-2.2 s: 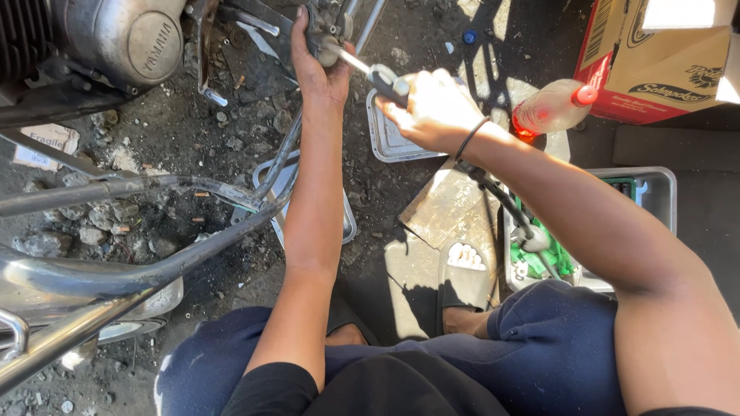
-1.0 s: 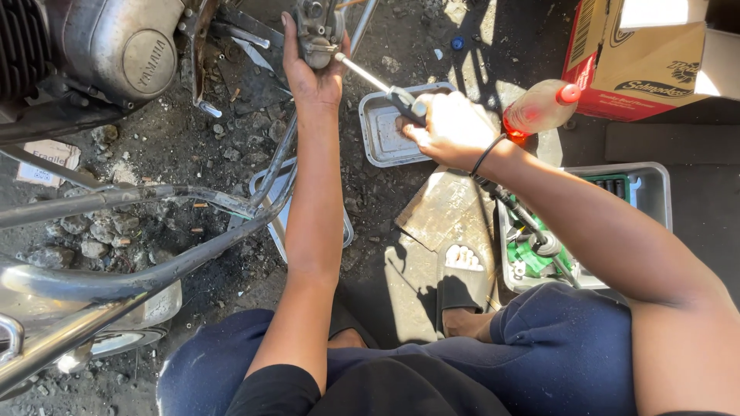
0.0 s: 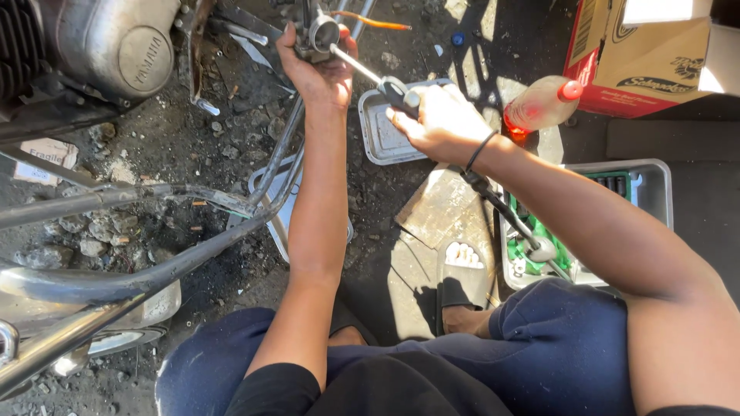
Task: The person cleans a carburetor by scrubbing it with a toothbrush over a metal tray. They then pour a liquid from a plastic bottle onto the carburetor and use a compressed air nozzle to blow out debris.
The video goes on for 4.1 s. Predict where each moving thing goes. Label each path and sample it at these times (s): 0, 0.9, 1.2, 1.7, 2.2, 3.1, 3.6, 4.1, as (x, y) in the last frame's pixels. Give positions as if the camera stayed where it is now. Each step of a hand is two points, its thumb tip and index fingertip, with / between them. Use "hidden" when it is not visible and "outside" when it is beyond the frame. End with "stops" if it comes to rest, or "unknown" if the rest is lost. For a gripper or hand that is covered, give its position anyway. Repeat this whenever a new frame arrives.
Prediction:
metal carburetor: (317, 32) (324, 41) (334, 41) (340, 44) stops
left hand: (291, 30)/(323, 24) (298, 34)/(332, 31) (310, 34)/(342, 30) (316, 36)/(349, 36) (315, 36)/(349, 36) (314, 39)/(350, 41) (316, 40)/(355, 44) (317, 40)/(357, 47)
right hand: (387, 114)/(417, 128) (384, 114)/(418, 132) (387, 103)/(408, 116) (387, 103)/(405, 109) (393, 109)/(403, 119) (384, 109)/(411, 109) (386, 108)/(412, 113) (383, 109)/(418, 103)

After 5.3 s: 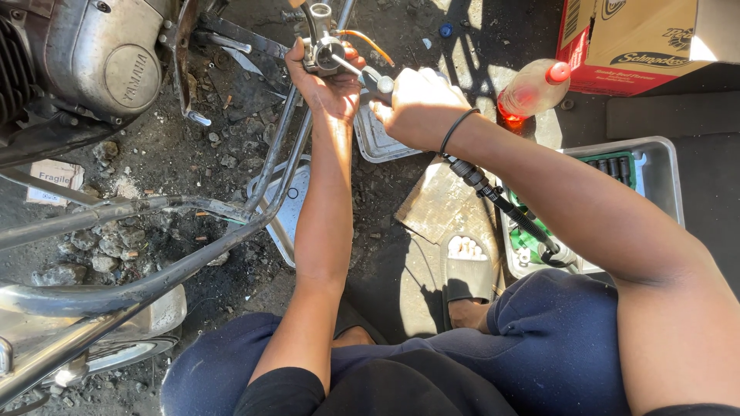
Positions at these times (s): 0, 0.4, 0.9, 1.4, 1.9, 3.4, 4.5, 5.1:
compressed air blow gun with hose: (377, 84) (377, 84) (378, 83) (379, 76) (385, 97) (400, 102) (404, 115) (392, 101)
right hand: (369, 105)/(399, 100) (368, 105)/(400, 100) (373, 104)/(404, 97) (374, 97)/(403, 88) (388, 125)/(410, 137) (394, 126)/(431, 136) (409, 129)/(438, 126) (390, 122)/(417, 119)

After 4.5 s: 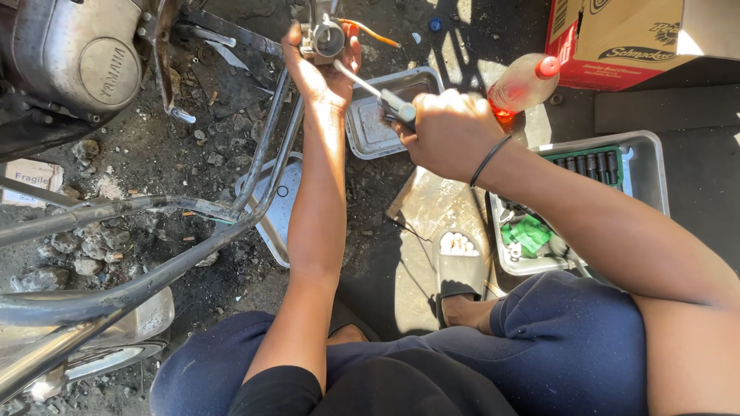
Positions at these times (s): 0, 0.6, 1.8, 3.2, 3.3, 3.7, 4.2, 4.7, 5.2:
metal carburetor: (324, 37) (321, 38) (323, 35) (317, 24) (319, 24) (321, 25) (324, 22) (332, 24) (341, 9)
compressed air blow gun with hose: (397, 109) (385, 94) (392, 93) (385, 82) (384, 82) (388, 87) (388, 87) (391, 69) (402, 88)
left hand: (296, 27)/(331, 23) (295, 29)/(333, 28) (295, 28)/(319, 26) (280, 22)/(303, 13) (279, 21)/(307, 11) (287, 19)/(298, 8) (292, 18)/(307, 10) (305, 19)/(314, 13) (369, 23)/outside
right hand: (402, 123)/(431, 120) (383, 116)/(410, 113) (384, 112)/(408, 114) (382, 105)/(415, 105) (377, 108)/(412, 112) (380, 105)/(411, 105) (387, 109)/(420, 102) (395, 97)/(421, 92) (400, 107)/(436, 122)

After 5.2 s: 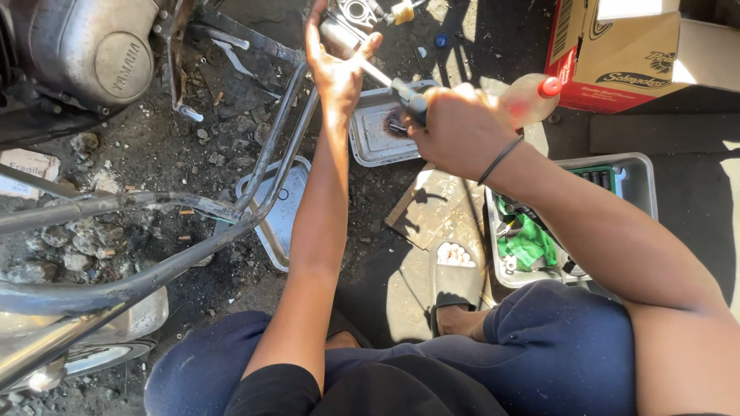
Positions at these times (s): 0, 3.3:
metal carburetor: (353, 21) (408, 96)
compressed air blow gun with hose: (409, 101) (604, 233)
left hand: (379, 36)/outside (434, 114)/(402, 72)
right hand: (406, 119)/(440, 135) (591, 246)/(609, 250)

